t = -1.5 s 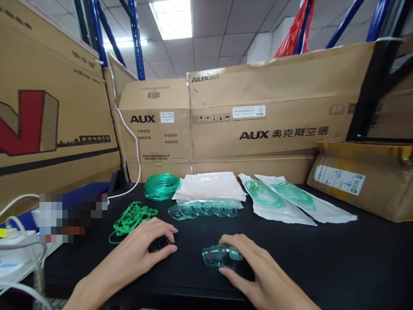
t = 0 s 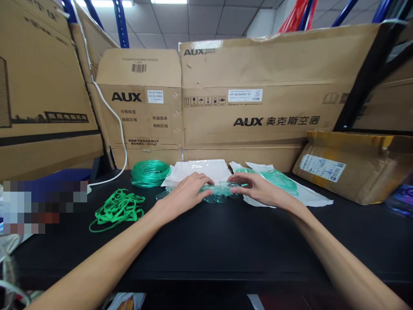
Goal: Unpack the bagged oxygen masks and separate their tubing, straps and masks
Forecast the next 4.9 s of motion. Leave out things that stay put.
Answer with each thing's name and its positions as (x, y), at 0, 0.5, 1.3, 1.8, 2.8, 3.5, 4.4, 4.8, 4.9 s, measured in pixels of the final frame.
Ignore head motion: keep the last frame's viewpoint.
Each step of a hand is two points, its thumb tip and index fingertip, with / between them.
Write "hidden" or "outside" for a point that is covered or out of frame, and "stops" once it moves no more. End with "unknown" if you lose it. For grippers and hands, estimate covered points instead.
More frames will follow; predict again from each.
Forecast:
clear green oxygen mask: (223, 189) (223, 193) (230, 194) (231, 196) (231, 196) hidden hidden hidden hidden
white and clear packaging bag: (290, 185) (290, 185) (290, 185) (297, 183) (311, 178) (184, 156) (201, 189) (211, 201) (216, 195)
coiled green oxygen tubing: (280, 181) (280, 181) (280, 181) (288, 179) (307, 176) (182, 155) (205, 187) (216, 197) (222, 194)
clear green oxygen mask: (274, 177) (274, 177) (274, 177) hidden hidden (183, 152) (200, 176) (209, 184) (215, 181)
green elastic strap: hidden hidden hidden hidden hidden hidden (193, 168) (203, 179) (208, 177)
left hand: (215, 193)/(215, 186) (213, 193)/(223, 186) (215, 193)/(222, 185) (214, 192)/(221, 186) (219, 180)/(223, 180) (179, 146)/(182, 150) (189, 174)/(193, 170) (184, 172)/(184, 176) (187, 168)/(186, 175)

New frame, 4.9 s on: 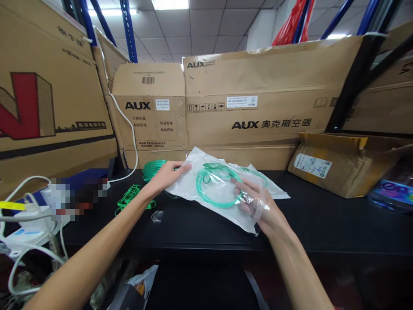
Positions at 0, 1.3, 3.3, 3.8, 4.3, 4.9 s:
white and clear packaging bag: (214, 187) (214, 171) (203, 170) stops
coiled green oxygen tubing: (218, 185) (230, 215) (214, 218) (217, 217) (222, 218) (221, 218)
clear green oxygen mask: (214, 177) (216, 200) (201, 216) (210, 212) (199, 207) hidden
green elastic strap: (208, 173) (205, 201) (186, 223) hidden hidden hidden
left hand: (191, 166)/(191, 172) (205, 178)/(204, 173) (208, 208)/(207, 226) (206, 222)/(201, 226) (199, 209)/(197, 213) (212, 195)/(206, 195)
right hand: (236, 182)/(234, 183) (237, 205)/(240, 218) (220, 213)/(213, 218) (221, 214)/(213, 223) (218, 211)/(216, 222) (229, 197)/(229, 199)

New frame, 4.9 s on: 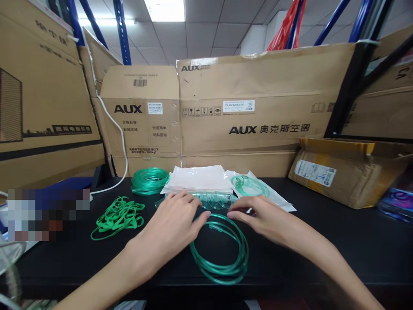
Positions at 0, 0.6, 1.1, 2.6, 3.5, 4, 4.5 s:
coiled green oxygen tubing: (219, 248) (228, 265) (234, 267) (150, 174) stops
clear green oxygen mask: hidden hidden hidden (174, 219) (201, 202) (208, 197) (207, 199)
green elastic strap: hidden hidden (156, 247) (156, 247) (188, 235) (192, 234) (207, 212)
left hand: (208, 212)/(200, 210) (212, 232)/(211, 225) (218, 235)/(215, 226) (148, 164)/(143, 164) (208, 211)/(207, 194) (206, 206)/(205, 184) (192, 196)/(194, 192)
right hand: (228, 213)/(228, 215) (227, 233)/(227, 225) (230, 233)/(220, 220) (222, 193)/(214, 182) (204, 214)/(195, 187) (207, 198)/(209, 197) (213, 198)/(216, 199)

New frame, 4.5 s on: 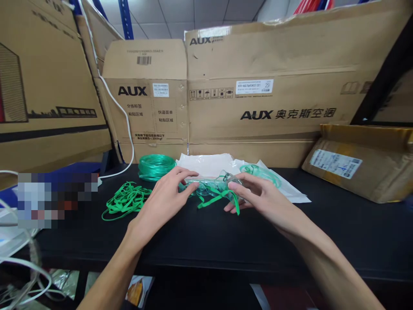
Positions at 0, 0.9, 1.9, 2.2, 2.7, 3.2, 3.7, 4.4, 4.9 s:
clear green oxygen mask: (219, 185) (255, 181) (237, 188) (225, 200) (238, 201) (253, 204) (242, 216) (221, 211) (219, 217)
green elastic strap: (218, 199) (207, 202) (212, 209) (207, 210) (212, 217) (218, 218) (127, 196) (115, 203) (115, 203)
left hand: (201, 182)/(204, 178) (207, 189)/(203, 182) (215, 199)/(209, 206) (210, 198)/(208, 206) (219, 213)/(211, 203) (210, 214)/(207, 209) (131, 188)/(129, 176) (215, 199)/(215, 211) (217, 212)/(216, 211)
right hand: (226, 185)/(228, 187) (246, 172)/(245, 177) (229, 184)/(231, 186) (215, 198)/(213, 197) (227, 193)/(226, 196) (241, 198)/(233, 192) (233, 208)/(226, 204) (217, 213)/(212, 198) (219, 211)/(214, 197)

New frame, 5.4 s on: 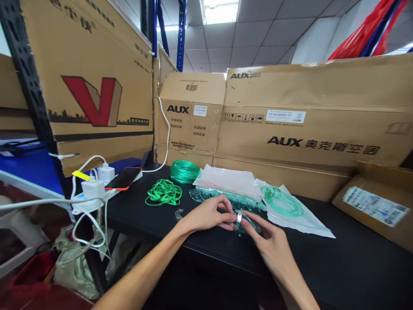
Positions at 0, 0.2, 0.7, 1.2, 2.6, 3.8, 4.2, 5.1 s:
clear green oxygen mask: (243, 224) (243, 222) (239, 221) (242, 222) (241, 227) (236, 228) (264, 195) (257, 205)
metal nose clip: (239, 218) (239, 215) (238, 212) (240, 213) (231, 219) (181, 213) hidden hidden
left hand: (241, 219)/(233, 215) (242, 220)/(238, 218) (239, 214)/(239, 216) (241, 218)/(241, 219) (235, 226)/(237, 215) (189, 220)/(191, 208) (235, 203)/(236, 196) (247, 203)/(251, 196)
right hand: (238, 218)/(235, 210) (242, 215)/(238, 207) (239, 216)/(236, 206) (242, 217)/(239, 209) (237, 220)/(237, 218) (235, 222)/(234, 221) (261, 193)/(260, 188) (265, 207)/(261, 200)

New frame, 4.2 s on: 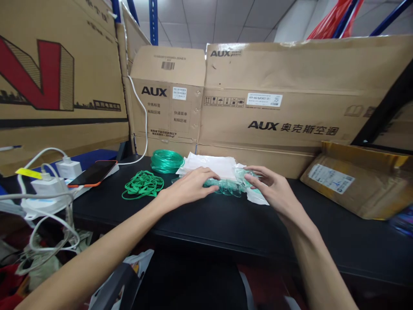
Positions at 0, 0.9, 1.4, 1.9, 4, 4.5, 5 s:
clear green oxygen mask: (247, 177) (240, 188) (239, 189) (247, 191) stops
white and clear packaging bag: (257, 193) (257, 193) (257, 193) (270, 188) (260, 181) (214, 162) (216, 168)
oxygen mask with tubing and strap: (257, 182) (257, 182) (257, 182) (269, 183) (269, 181) (256, 193) (245, 204)
left hand: (219, 188)/(221, 181) (231, 187)/(235, 180) (230, 186)/(235, 180) (231, 186)/(236, 180) (222, 155)/(223, 161) (198, 148)/(195, 145) (216, 173)/(216, 169)
right hand: (244, 175)/(243, 171) (247, 189)/(244, 183) (247, 192)/(242, 181) (282, 189)/(279, 195) (287, 188)/(285, 191) unknown

